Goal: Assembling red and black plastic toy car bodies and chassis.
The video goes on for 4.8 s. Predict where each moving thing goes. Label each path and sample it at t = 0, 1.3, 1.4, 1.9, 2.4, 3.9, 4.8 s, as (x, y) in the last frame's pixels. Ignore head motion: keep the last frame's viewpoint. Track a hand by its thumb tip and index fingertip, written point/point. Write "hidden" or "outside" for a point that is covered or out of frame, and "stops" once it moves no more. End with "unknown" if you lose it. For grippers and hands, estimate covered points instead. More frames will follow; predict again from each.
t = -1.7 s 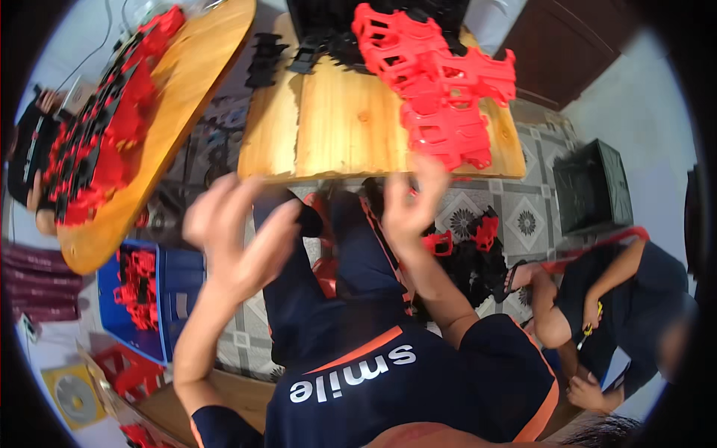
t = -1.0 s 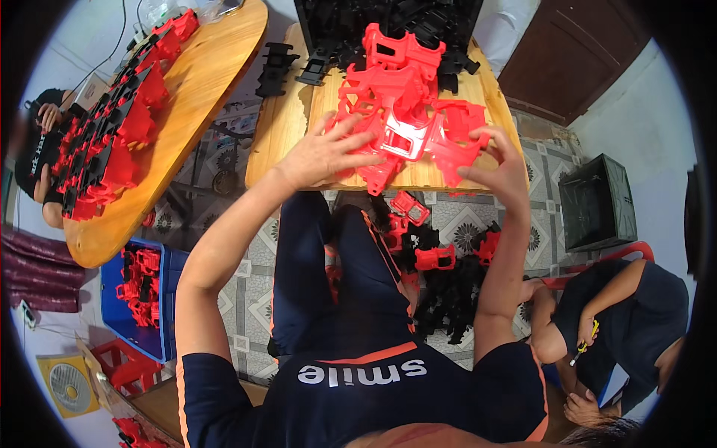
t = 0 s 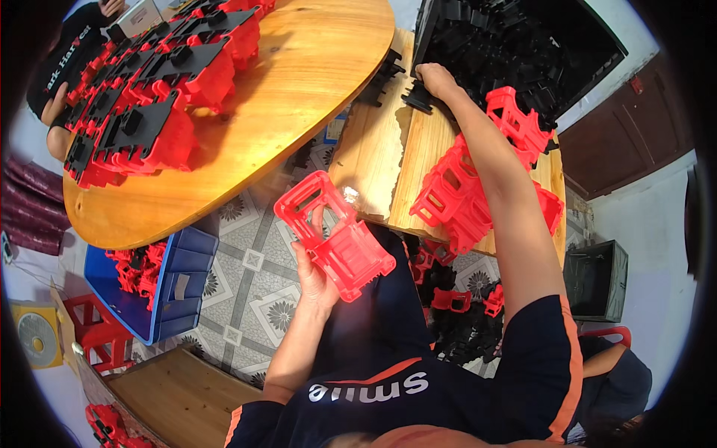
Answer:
red toy car body: (334, 235) (355, 250) (364, 255) (370, 266) (339, 242) (356, 240) (78, 327)
black toy car chassis: (420, 95) (365, 244) (372, 250) (374, 261) (345, 234) (363, 238) (77, 313)
left hand: (288, 246)/(321, 205) (358, 250)/(305, 210) (359, 250)/(311, 208) (343, 239)/(338, 205) (305, 218)/(315, 203) (329, 216)/(324, 196) (75, 322)/(80, 342)
right hand: (423, 77)/(418, 74) (384, 264)/(401, 248) (379, 238)/(393, 217) (360, 229)/(365, 208) (371, 250)/(375, 212) (355, 211)/(349, 185) (244, 299)/(224, 254)

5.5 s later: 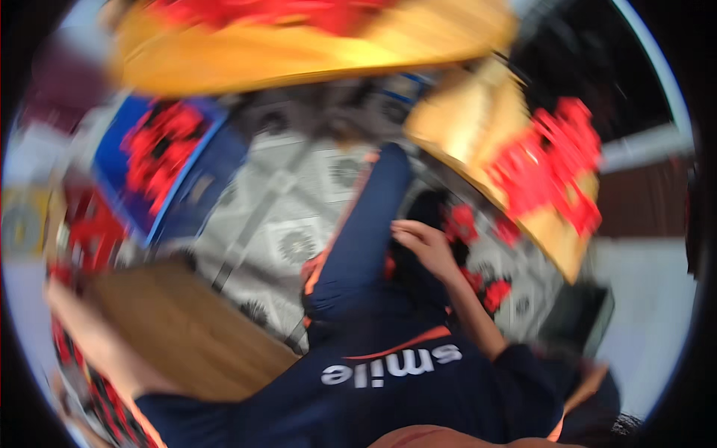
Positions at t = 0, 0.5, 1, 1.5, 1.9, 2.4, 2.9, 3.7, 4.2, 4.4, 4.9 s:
red toy car body: hidden (529, 179) (490, 187) (426, 195) (420, 194) (446, 185) (450, 194) (467, 159) outside outside outside
black toy car chassis: hidden hidden hidden hidden (526, 79) (488, 183) (466, 194) (472, 159) outside hidden hidden
left hand: (64, 244)/(74, 256) (473, 168)/(461, 137) (463, 156)/(462, 143) (402, 163)/(403, 158) (389, 160)/(391, 149) (421, 144)/(431, 139) (436, 156)/(439, 141) (447, 119)/(447, 113) (438, 164)/(417, 135) (440, 180)/(430, 157) (488, 169)/(480, 136)
right hand: (403, 234)/(398, 224) (549, 200)/(564, 197) (538, 187)/(550, 174) (471, 117)/(466, 105) (503, 74)/(506, 72) (502, 216)/(499, 199) (473, 232)/(473, 214) (483, 199)/(496, 157) outside outside (544, 102)/(548, 108)

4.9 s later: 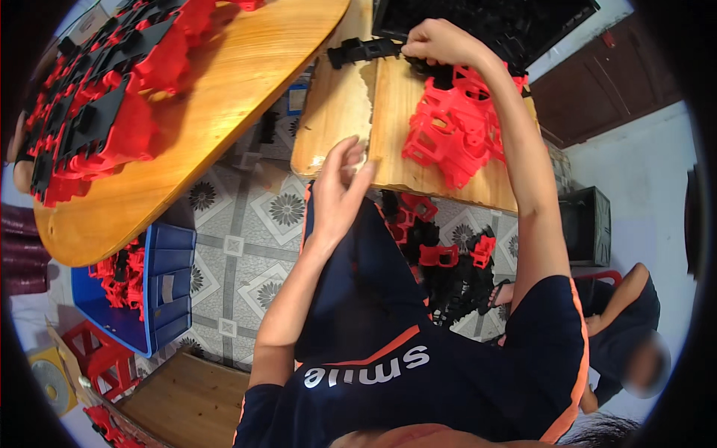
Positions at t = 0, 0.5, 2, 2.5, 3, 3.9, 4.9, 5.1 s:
red toy car body: (443, 143) (427, 154) (310, 235) (307, 228) (311, 222) (313, 244) (292, 227) (295, 171)
black toy car chassis: (365, 50) (376, 52) (376, 52) (339, 150) (342, 189) (324, 237) (299, 234) (294, 163)
left hand: (373, 169)/(350, 137) (386, 158)/(385, 143) (265, 239)/(280, 209) (275, 233)/(274, 201) (276, 227)/(267, 199) (306, 225)/(272, 187) (260, 235)/(227, 208) (252, 229)/(197, 187)
right hand: (409, 51)/(419, 54) (446, 134)/(451, 113) (396, 110)/(380, 96) (349, 137)/(334, 120) (369, 208)/(366, 192) (334, 252)/(340, 237) (349, 250)/(338, 186) (364, 170)/(362, 106)

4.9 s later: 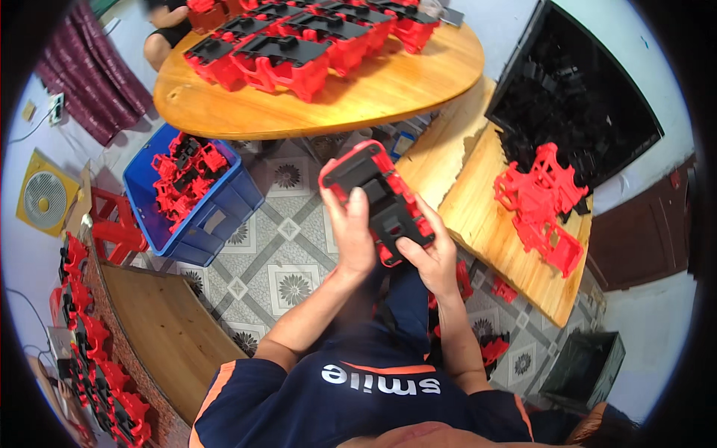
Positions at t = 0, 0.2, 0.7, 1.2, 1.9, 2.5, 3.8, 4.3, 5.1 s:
red toy car body: (375, 202) (402, 161) (447, 31) stops
black toy car chassis: (381, 204) (406, 153) (441, 12) (447, 14) (457, 17) hidden hidden hidden hidden
red toy car body: hidden hidden hidden (527, 191) (485, 194) (420, 197) (399, 214) (400, 209) (360, 202)
black toy car chassis: hidden hidden hidden hidden hidden (496, 142) (421, 205) (422, 207) (364, 200)
left hand: (356, 189)/(339, 165) (363, 172)/(334, 135) (358, 234)/(353, 215) (431, 219)/(432, 195) (476, 183)/(477, 183) (407, 186)/(404, 172) (401, 216)/(370, 176) (405, 216)/(370, 175) (363, 210)/(300, 176)
right hand: (405, 239)/(419, 195) (444, 184)/(458, 147) (463, 20)/(461, 28) (574, 132)/(568, 131) (492, 230)/(502, 210) (502, 166)/(504, 166) (425, 219)/(445, 222) (429, 202)/(438, 202) (386, 231)/(382, 193)

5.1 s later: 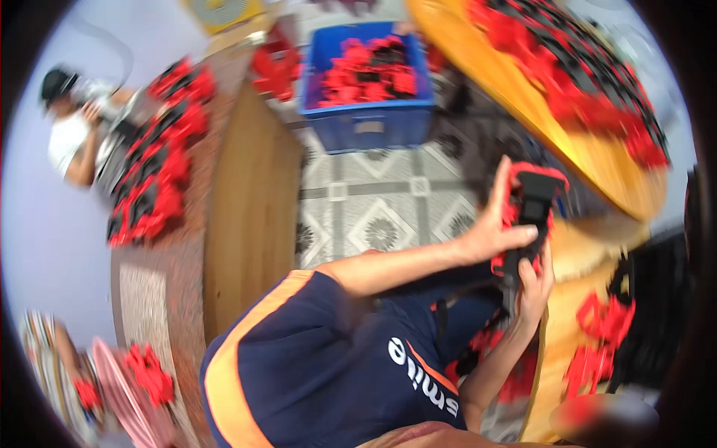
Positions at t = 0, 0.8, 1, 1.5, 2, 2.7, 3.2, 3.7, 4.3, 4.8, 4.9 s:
red toy car body: (523, 221) (212, 61) hidden hidden hidden hidden hidden hidden hidden hidden hidden
black toy car chassis: (529, 222) (208, 52) hidden hidden hidden hidden hidden hidden hidden hidden hidden
red toy car body: (605, 317) (605, 317) (605, 317) (609, 319) (559, 257) (510, 247) (522, 254) (529, 267) (525, 279) (517, 229) (515, 229)
black toy car chassis: (620, 275) (620, 275) (620, 275) (620, 275) (620, 275) (583, 284) (587, 296) (549, 284) (533, 285) (522, 233) (521, 231)
left hand: (528, 229)/(500, 158) (211, 45)/(207, 56) (214, 62)/(215, 68) (511, 161)/(508, 137) (561, 249)/(564, 232) (512, 221)/(511, 221) (527, 220)/(527, 231) (538, 237)/(539, 248) (542, 268)/(544, 242) (528, 204)/(522, 180) (518, 236)/(507, 169)
right hand: (522, 260)/(537, 229) (477, 291)/(478, 283) (471, 296)/(473, 288) (610, 324)/(631, 337) (557, 301)/(562, 297) (581, 304)/(582, 296) (576, 307)/(588, 299) (529, 310)/(548, 294) (552, 289)/(567, 284) (530, 262)/(545, 239) (515, 260)/(530, 237)

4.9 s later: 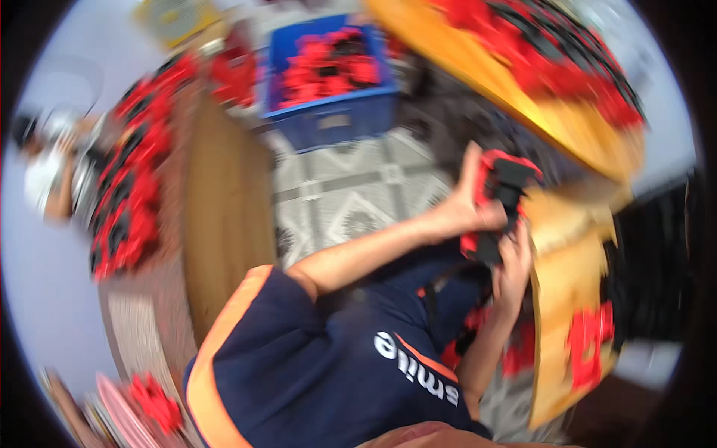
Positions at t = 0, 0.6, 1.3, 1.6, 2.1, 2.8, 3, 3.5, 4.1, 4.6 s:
red toy car body: (495, 206) (72, 288) hidden hidden hidden hidden hidden hidden hidden hidden
black toy car chassis: (502, 208) (66, 285) hidden hidden hidden hidden hidden hidden hidden hidden
red toy car body: (591, 323) (591, 323) (591, 323) (591, 323) (571, 282) (571, 264) (550, 243) (531, 237) (533, 245) (525, 254)
black toy car chassis: hidden hidden hidden hidden hidden (607, 280) (580, 283) (571, 281) (559, 261) (541, 264)
left hand: (500, 215)/(479, 147) (67, 259)/(66, 271) (84, 217)/(57, 261) (512, 230)/(531, 192) (551, 304)/(588, 283) (577, 271)/(592, 225) (556, 243)/(558, 210) (537, 216)/(535, 210) (538, 258)/(540, 198) (541, 246)/(537, 210)
right hand: (500, 238)/(511, 212) (442, 185)/(435, 169) (442, 235)/(443, 223) (567, 313)/(582, 317) (568, 309)/(578, 303) (603, 295)/(608, 293) (563, 304)/(571, 303) (578, 276)/(581, 265) (549, 280)/(561, 285) (543, 271)/(557, 277)

